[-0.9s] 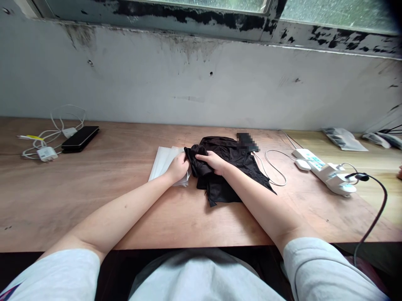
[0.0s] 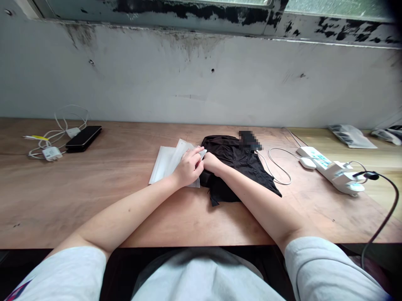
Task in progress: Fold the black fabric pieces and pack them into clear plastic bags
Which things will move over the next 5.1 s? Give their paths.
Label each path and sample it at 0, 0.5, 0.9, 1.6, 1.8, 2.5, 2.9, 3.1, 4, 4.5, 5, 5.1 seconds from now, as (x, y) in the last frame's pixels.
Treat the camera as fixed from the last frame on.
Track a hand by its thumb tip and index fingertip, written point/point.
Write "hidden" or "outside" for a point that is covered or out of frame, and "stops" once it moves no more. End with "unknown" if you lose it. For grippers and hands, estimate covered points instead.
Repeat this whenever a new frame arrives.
black fabric piece: (202, 167) (204, 171) (196, 166) (193, 161) (192, 162) (188, 167) (188, 167) (188, 167) (185, 168) (186, 167) (184, 163) (184, 162)
clear plastic bag: (186, 159) (186, 161) (184, 164) (186, 167) (186, 168) (185, 169) stops
left hand: (201, 162)/(201, 167) (201, 164)/(201, 168) (196, 158)/(196, 163) (198, 162)/(195, 152) (197, 161)/(193, 152) (199, 169)/(197, 156) (199, 171)/(198, 158) (198, 171)/(198, 158) (195, 167)/(197, 158) (195, 165)/(195, 154) (195, 173)/(185, 156) (192, 172)/(186, 158)

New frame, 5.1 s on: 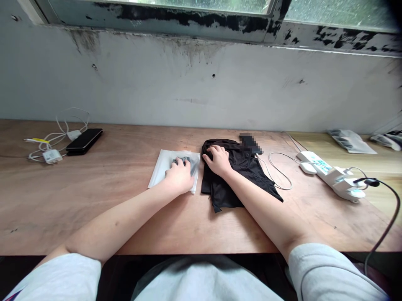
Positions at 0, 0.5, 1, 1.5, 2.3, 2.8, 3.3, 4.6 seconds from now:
black fabric piece: (185, 166) (182, 128) (180, 135) stops
clear plastic bag: (183, 171) (182, 133) (180, 136) stops
black fabric piece: (237, 169) (237, 169) (237, 169) (237, 169) (237, 169) (237, 169) (237, 169) (224, 172)
left hand: (193, 175)/(187, 162) (184, 138)/(177, 125) (185, 150)/(181, 144) (187, 151)/(185, 148) (194, 164)/(193, 158) (195, 169)/(194, 166) (195, 169)/(195, 167) (199, 165)/(202, 154)
right hand: (204, 155)/(205, 151) (207, 152)/(209, 152) (205, 154)/(208, 153) (204, 153)/(206, 152) (211, 146)/(211, 146) (204, 155)/(209, 153) (207, 153)/(208, 153) (203, 151)/(205, 155)

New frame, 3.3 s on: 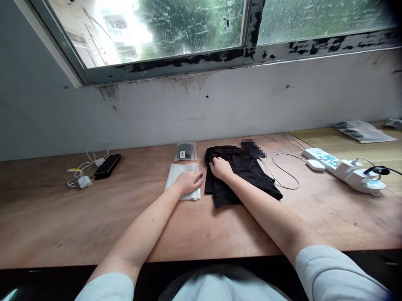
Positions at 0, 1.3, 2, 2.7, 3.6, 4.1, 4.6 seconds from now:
black fabric piece: (239, 173) (228, 178) (216, 188) (211, 180) (207, 177) (208, 182) (207, 170)
left hand: (202, 180)/(202, 177) (204, 174)/(205, 165) (197, 185)/(197, 188) (249, 202)/(248, 188) (202, 183)/(194, 187) (201, 182)/(195, 178) (200, 173)/(206, 165)
right hand: (211, 163)/(213, 163) (206, 162)/(209, 165) (229, 171)/(225, 157) (218, 160)/(215, 154) (213, 143)/(215, 140) (211, 155)/(216, 156) unknown

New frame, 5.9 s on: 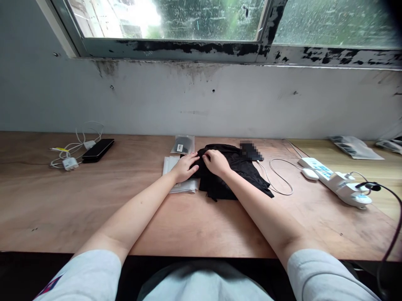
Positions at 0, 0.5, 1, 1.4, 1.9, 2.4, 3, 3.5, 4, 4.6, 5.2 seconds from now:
black fabric piece: (201, 162) (207, 161) (200, 162) (198, 162) (201, 163) (209, 152) (206, 160) (204, 167) (203, 172) (196, 173) (194, 172)
clear plastic bag: (180, 176) (180, 176) (180, 176) (180, 176) (180, 176) (179, 175) (178, 175) (183, 174) (189, 170) (191, 173) (191, 173)
left hand: (197, 166)/(200, 158) (201, 170)/(203, 161) (199, 168)/(201, 165) (194, 162)/(197, 153) (201, 171)/(201, 158) (200, 169)/(193, 167) (195, 167)/(198, 166) (192, 160)/(195, 161) (201, 165)/(199, 171) (201, 164)/(203, 170) (203, 169)/(202, 158)
right hand: (203, 157)/(203, 157) (213, 155)/(214, 155) (202, 162)/(201, 158) (188, 181)/(189, 165) (200, 164)/(205, 163) (210, 152)/(211, 150) (208, 155)/(205, 154) (202, 168)/(200, 164) (201, 171)/(202, 170) unknown

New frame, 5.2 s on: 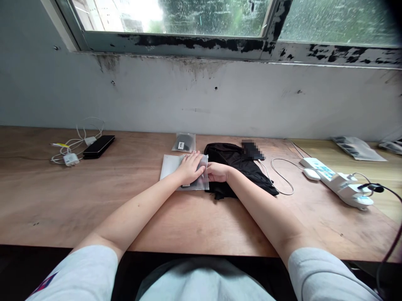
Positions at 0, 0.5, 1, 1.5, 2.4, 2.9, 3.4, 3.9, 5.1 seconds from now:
black fabric piece: (195, 171) (194, 174) (194, 174) (192, 177) (190, 177) (190, 179) (190, 179) (189, 170) (198, 140)
clear plastic bag: (193, 171) (193, 175) (192, 175) (191, 177) (190, 177) (190, 177) (189, 177) (189, 171) (198, 141)
left hand: (204, 168)/(204, 157) (202, 174)/(202, 164) (202, 174)/(204, 163) (200, 172)/(203, 163) (199, 169)/(202, 163) (198, 169)/(203, 163) (199, 169)/(203, 164) (178, 151)/(183, 154) (194, 165)/(191, 158)
right hand: (200, 173)/(196, 169) (206, 163)/(203, 161) (204, 163)/(204, 164) (203, 166)/(204, 166) (201, 171)/(204, 164) (202, 171)/(204, 171) (206, 191)/(206, 193) (191, 189)/(186, 173) (183, 148)/(185, 141)

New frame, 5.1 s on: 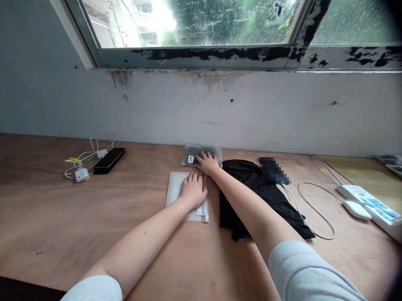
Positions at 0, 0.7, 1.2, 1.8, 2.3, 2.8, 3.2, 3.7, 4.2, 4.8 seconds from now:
left hand: (205, 186)/(202, 176) (210, 189)/(206, 176) (207, 188)/(205, 175) (208, 188)/(206, 176) (207, 188)/(207, 176) (209, 188)/(209, 178) (209, 190)/(209, 178) (220, 196)/(223, 184) (230, 211)/(234, 196) (231, 219)/(233, 213)
right hand: (193, 164)/(196, 155) (222, 184)/(228, 173) (222, 184)/(227, 173) (222, 185)/(227, 173) (222, 184)/(227, 173) (222, 184)/(227, 173) (218, 184)/(223, 181) (223, 178)/(225, 179) (227, 172)/(227, 178) (223, 184)/(230, 181)

